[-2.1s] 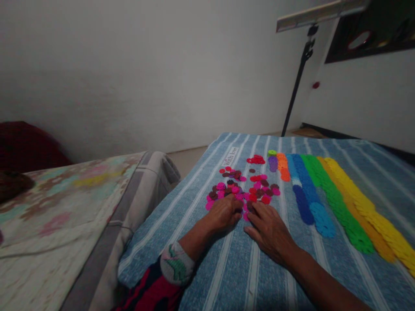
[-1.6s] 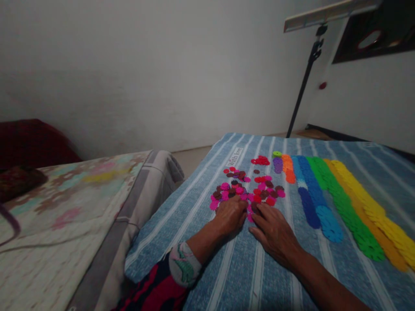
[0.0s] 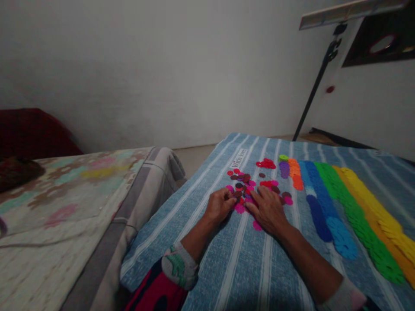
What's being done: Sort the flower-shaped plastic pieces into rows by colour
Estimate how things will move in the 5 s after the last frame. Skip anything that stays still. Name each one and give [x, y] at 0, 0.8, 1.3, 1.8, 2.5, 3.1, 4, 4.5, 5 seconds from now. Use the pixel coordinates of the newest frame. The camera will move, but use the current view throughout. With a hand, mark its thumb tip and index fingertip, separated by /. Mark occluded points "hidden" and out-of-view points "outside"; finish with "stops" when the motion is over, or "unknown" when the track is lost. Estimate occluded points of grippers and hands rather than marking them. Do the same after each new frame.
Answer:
purple flower-shaped plastic piece: hidden hidden hidden hidden [249, 196] [245, 198] [266, 178] [284, 170] [283, 170]
left hand: [236, 200]/[230, 204] [237, 200]/[232, 204] [237, 201]/[232, 203] [238, 200]/[233, 204] [241, 200]/[236, 201] [245, 200]/[240, 200] [266, 179]/[264, 182] [278, 171]/[282, 174] [278, 173]/[279, 171]
right hand: [247, 203]/[249, 195] [249, 199]/[253, 197] [254, 195]/[256, 197] [255, 194]/[255, 196] [254, 190]/[250, 195] [247, 195]/[245, 203] [275, 221]/[268, 225] [277, 218]/[272, 219] [275, 219]/[271, 221]

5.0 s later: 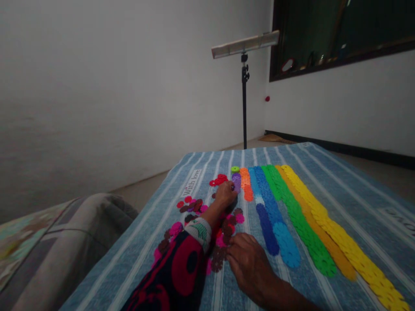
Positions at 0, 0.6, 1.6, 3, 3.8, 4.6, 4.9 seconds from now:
left hand: [234, 192]/[236, 189] [224, 191]/[227, 188] [176, 242]/[178, 233] [179, 235]/[180, 236] [179, 237]/[172, 246] [185, 250]/[182, 254] [176, 242]/[175, 240]
right hand: [232, 255]/[227, 262] [231, 255]/[227, 262] [236, 260]/[231, 261] stops

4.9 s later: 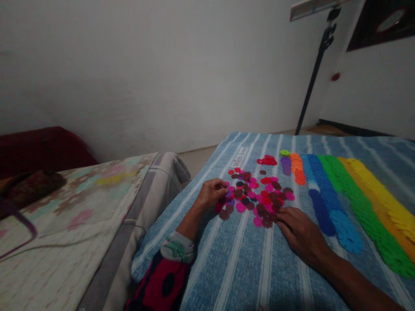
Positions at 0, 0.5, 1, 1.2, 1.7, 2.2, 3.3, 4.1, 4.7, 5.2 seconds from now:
purple flower-shaped plastic piece: [229, 196] [233, 202] [233, 202] [233, 202] [233, 202] [233, 204] [254, 176] [287, 168] stops
left hand: [230, 191]/[228, 190] [229, 201]/[229, 201] [228, 205]/[227, 204] [228, 205]/[227, 203] [228, 206]/[226, 204] [231, 209]/[231, 205] [252, 185]/[253, 184] [277, 168]/[282, 167] [281, 172]/[280, 170] [243, 173]/[244, 173]

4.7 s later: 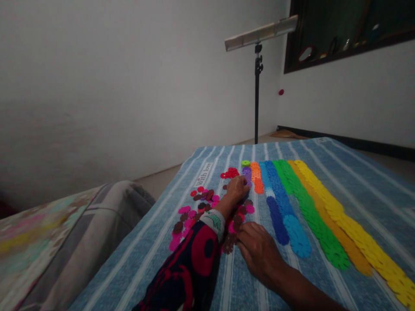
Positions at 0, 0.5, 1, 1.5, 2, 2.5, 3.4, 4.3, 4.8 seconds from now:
purple flower-shaped plastic piece: hidden hidden hidden hidden hidden [203, 204] [214, 200] [247, 184] [250, 185]
left hand: [246, 187]/[245, 184] [208, 196]/[210, 195] [203, 204]/[204, 204] [202, 197]/[204, 200] [200, 203]/[204, 195] [204, 207]/[207, 207] [209, 205]/[214, 208] [245, 184]/[244, 179] [248, 184]/[243, 178]

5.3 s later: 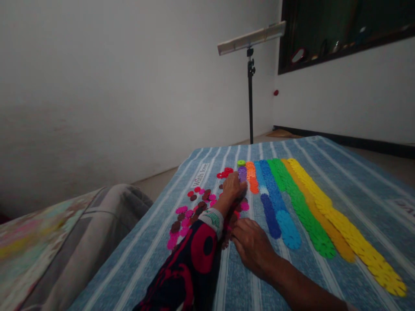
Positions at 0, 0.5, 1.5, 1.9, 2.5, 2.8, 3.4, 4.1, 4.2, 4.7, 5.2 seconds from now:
left hand: [243, 183]/[237, 176] [202, 205]/[203, 202] [180, 217]/[184, 217] [183, 216]/[186, 216] [188, 220]/[192, 222] stops
right hand: [235, 238]/[230, 239] [237, 238]/[233, 243] [240, 237]/[240, 236] [237, 238]/[238, 232] [231, 247]/[232, 237] [234, 245]/[232, 237] [235, 243]/[232, 238] [236, 242]/[235, 241] stops

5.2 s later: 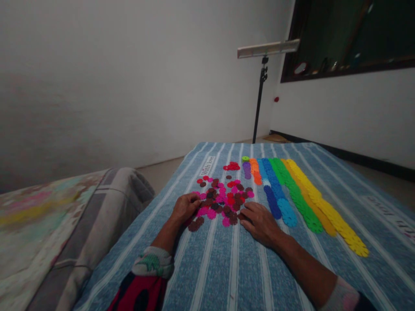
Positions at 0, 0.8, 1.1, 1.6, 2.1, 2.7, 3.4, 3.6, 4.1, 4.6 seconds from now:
left hand: [201, 202]/[200, 206] [201, 202]/[200, 206] [201, 201]/[199, 206] [201, 201]/[200, 206] [209, 205]/[209, 210] [231, 213]/[229, 213] stops

